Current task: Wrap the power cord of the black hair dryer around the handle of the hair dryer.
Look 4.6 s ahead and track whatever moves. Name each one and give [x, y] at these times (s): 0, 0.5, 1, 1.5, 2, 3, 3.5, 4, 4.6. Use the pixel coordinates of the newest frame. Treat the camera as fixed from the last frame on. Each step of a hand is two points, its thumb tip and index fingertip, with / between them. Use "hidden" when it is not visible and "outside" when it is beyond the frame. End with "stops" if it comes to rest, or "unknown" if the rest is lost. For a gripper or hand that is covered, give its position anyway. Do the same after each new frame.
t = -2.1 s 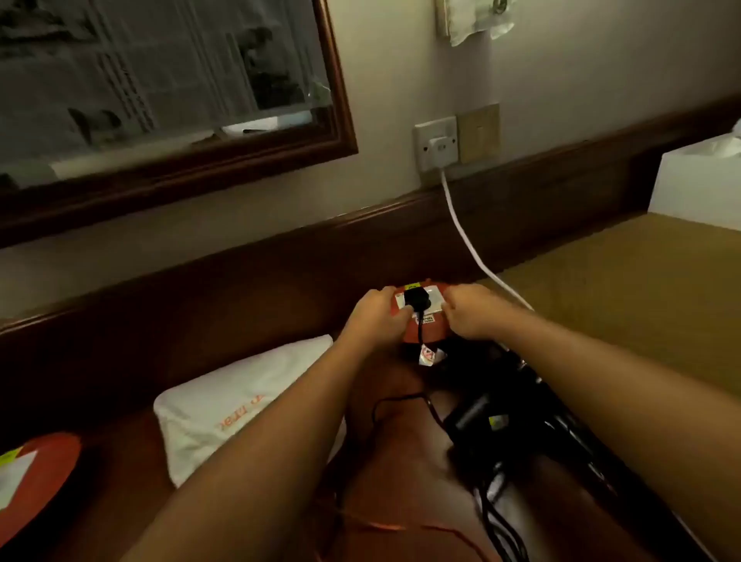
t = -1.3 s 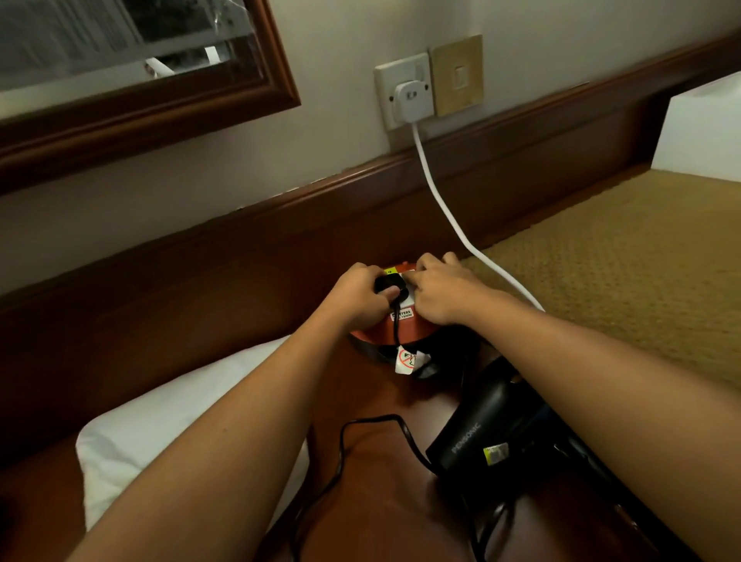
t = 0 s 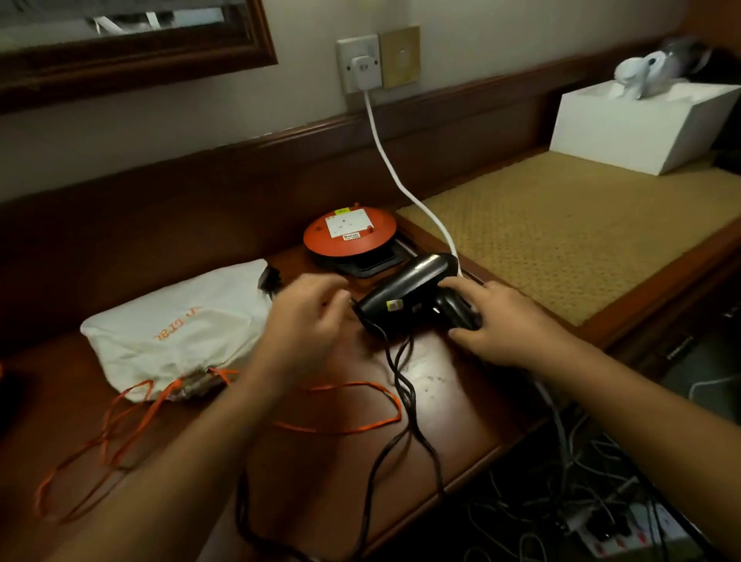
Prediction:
black hair dryer with cord: [417, 287] [393, 291] [404, 299] [503, 278] [371, 275] [489, 275] [533, 274] [400, 267] [528, 267]
left hand: [345, 293]/[347, 284] [464, 443]/[441, 429] [206, 303]/[227, 305] [245, 326]/[237, 354] [217, 369]/[236, 336] [175, 289]/[169, 295] [233, 361]/[245, 360] [271, 319]/[298, 325] [273, 287]/[277, 310]
right hand: [447, 330]/[439, 278] [444, 363]/[405, 350] [374, 347]/[348, 294] [318, 346]/[281, 277] [292, 324]/[267, 259] [293, 379]/[242, 326] [331, 331]/[297, 273] [336, 305]/[305, 244] [344, 350]/[304, 302]

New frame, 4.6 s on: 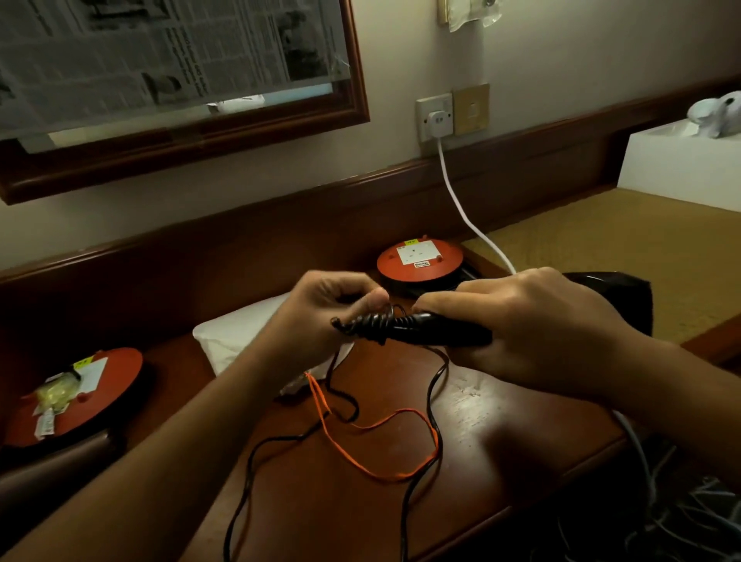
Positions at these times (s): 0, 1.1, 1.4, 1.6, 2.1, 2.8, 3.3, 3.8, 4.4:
black hair dryer with cord: [602, 297] [615, 313] [599, 302] [610, 318] [593, 299] [591, 292] [583, 322] [573, 288] [569, 290]
left hand: [386, 297]/[387, 316] [404, 342]/[402, 336] [392, 327]/[406, 332] [405, 357]/[423, 361] [382, 317]/[395, 318] [388, 314]/[402, 322] [399, 344]/[406, 343] [373, 307]/[385, 334] [397, 336]/[389, 341]
right hand: [447, 348]/[416, 308] [445, 351]/[419, 315] [439, 358]/[414, 323] [453, 330]/[435, 303] [434, 361]/[414, 331] [432, 351]/[421, 325] [433, 358]/[427, 338] [459, 332]/[457, 311] [446, 330]/[429, 316]

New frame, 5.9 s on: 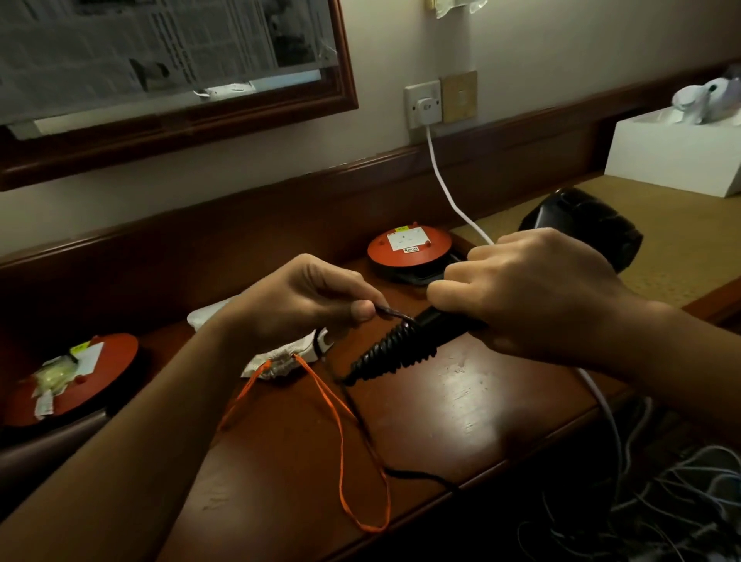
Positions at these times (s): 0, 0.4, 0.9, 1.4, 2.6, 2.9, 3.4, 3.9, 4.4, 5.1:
black hair dryer with cord: [573, 229] [601, 258] [585, 270] [536, 248] [622, 304] [595, 317] [643, 308] [618, 282] [606, 308] [459, 366]
left hand: [366, 310]/[384, 308] [409, 326]/[417, 329] [414, 338]/[426, 300] [406, 334]/[394, 348] [468, 408]/[458, 427] [408, 372]/[399, 359] [483, 430]/[490, 443] [423, 386]/[417, 371] [468, 401]/[460, 408] [395, 352]/[400, 360]
right hand: [464, 317]/[445, 299] [452, 297]/[451, 274] [454, 325]/[436, 309] [439, 309]/[443, 305] [471, 305]/[463, 278] [464, 368]/[450, 356] [473, 313]/[468, 290] [471, 388]/[459, 369] [456, 320]/[449, 299] [450, 364]/[438, 342]

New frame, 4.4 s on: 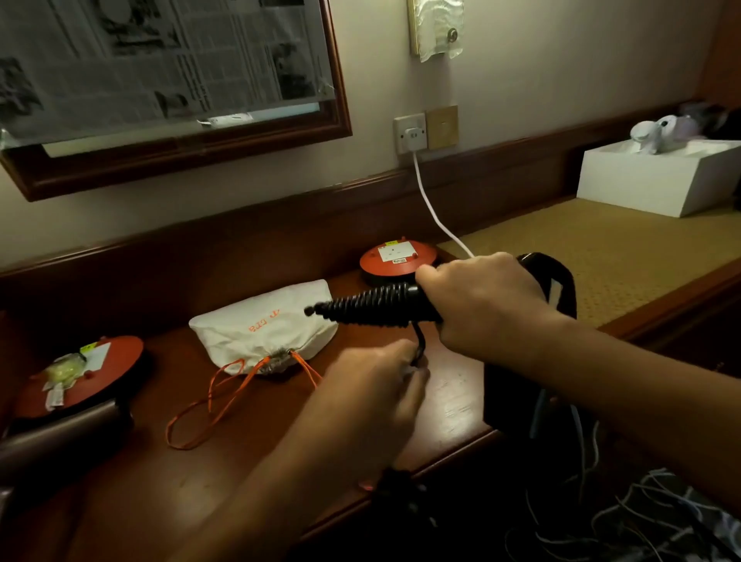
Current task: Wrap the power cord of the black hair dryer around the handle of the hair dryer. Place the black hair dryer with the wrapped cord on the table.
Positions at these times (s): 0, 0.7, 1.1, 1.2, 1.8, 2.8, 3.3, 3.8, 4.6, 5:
black hair dryer with cord: [544, 290] [433, 332] [524, 283] [516, 279] [505, 286] [420, 314] [417, 311] [417, 301] stops
left hand: [436, 364]/[431, 372] [378, 325]/[382, 335] [431, 385]/[427, 358] [419, 388]/[402, 379] [377, 332]/[384, 325] [422, 317]/[427, 330] [432, 321]/[403, 314] [372, 331]/[367, 313] [13, 372]/[23, 350] [77, 359]/[42, 362]
right hand: [431, 307]/[424, 289] [423, 338]/[414, 320] [427, 293]/[426, 295] [429, 297]/[426, 300] [426, 341]/[416, 328] [442, 354]/[439, 319] [442, 350]/[442, 309] [407, 347]/[394, 302] [78, 378]/[70, 352] [90, 360]/[94, 345]

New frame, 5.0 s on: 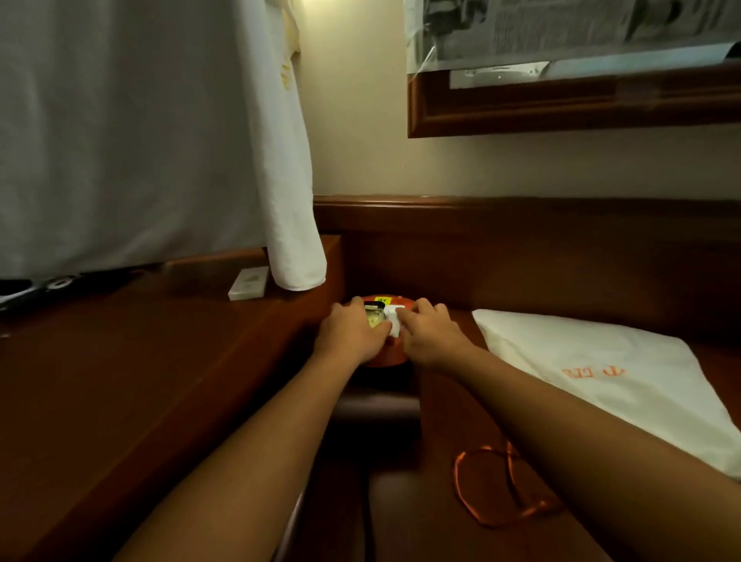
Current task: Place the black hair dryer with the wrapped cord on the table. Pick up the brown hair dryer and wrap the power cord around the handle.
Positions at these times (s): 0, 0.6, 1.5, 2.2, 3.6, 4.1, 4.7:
brown hair dryer with cord: [368, 417] [368, 417] [520, 397] outside outside stops
left hand: [389, 321]/[358, 304] [382, 308]/[359, 308] [399, 286]/[388, 290] [541, 343]/[506, 336] [485, 372]/[485, 388] [478, 370]/[484, 383] [458, 365]/[455, 377]
right hand: [399, 328]/[400, 309] [398, 331]/[398, 308] [608, 477]/[608, 383] outside [499, 378]/[482, 354] [498, 382]/[489, 374] [507, 383]/[500, 349]

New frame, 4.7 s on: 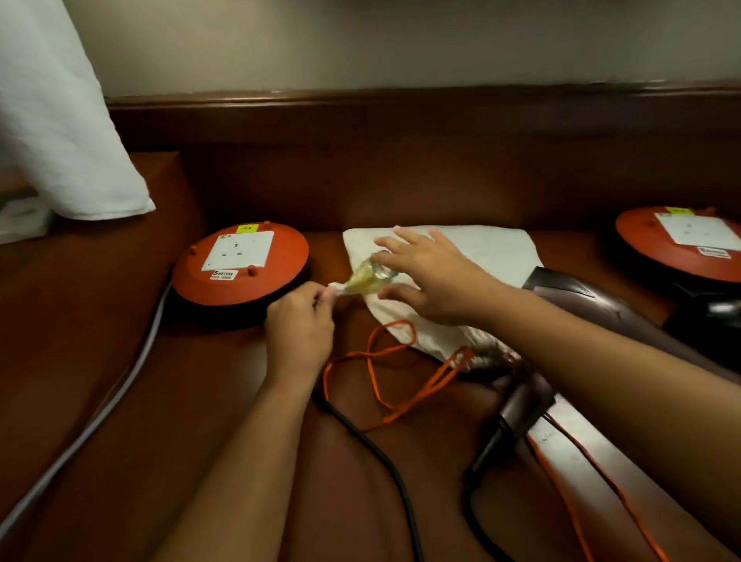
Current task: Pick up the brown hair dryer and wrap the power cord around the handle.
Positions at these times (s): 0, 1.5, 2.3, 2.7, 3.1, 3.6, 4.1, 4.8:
brown hair dryer with cord: [585, 313] outside outside outside outside outside outside outside
left hand: [330, 283]/[330, 297] [647, 433]/[558, 463] [601, 381]/[592, 383] [584, 389]/[603, 390] [613, 408]/[598, 394] [628, 471]/[600, 457] [548, 372]/[595, 368] [668, 493]/[589, 463]
right hand: [378, 291]/[372, 259] [592, 394]/[582, 367] [637, 418]/[625, 389] [671, 401]/[677, 372] [626, 419]/[617, 389] [661, 359]/[677, 342] [660, 429]/[658, 406] [585, 417]/[585, 393]

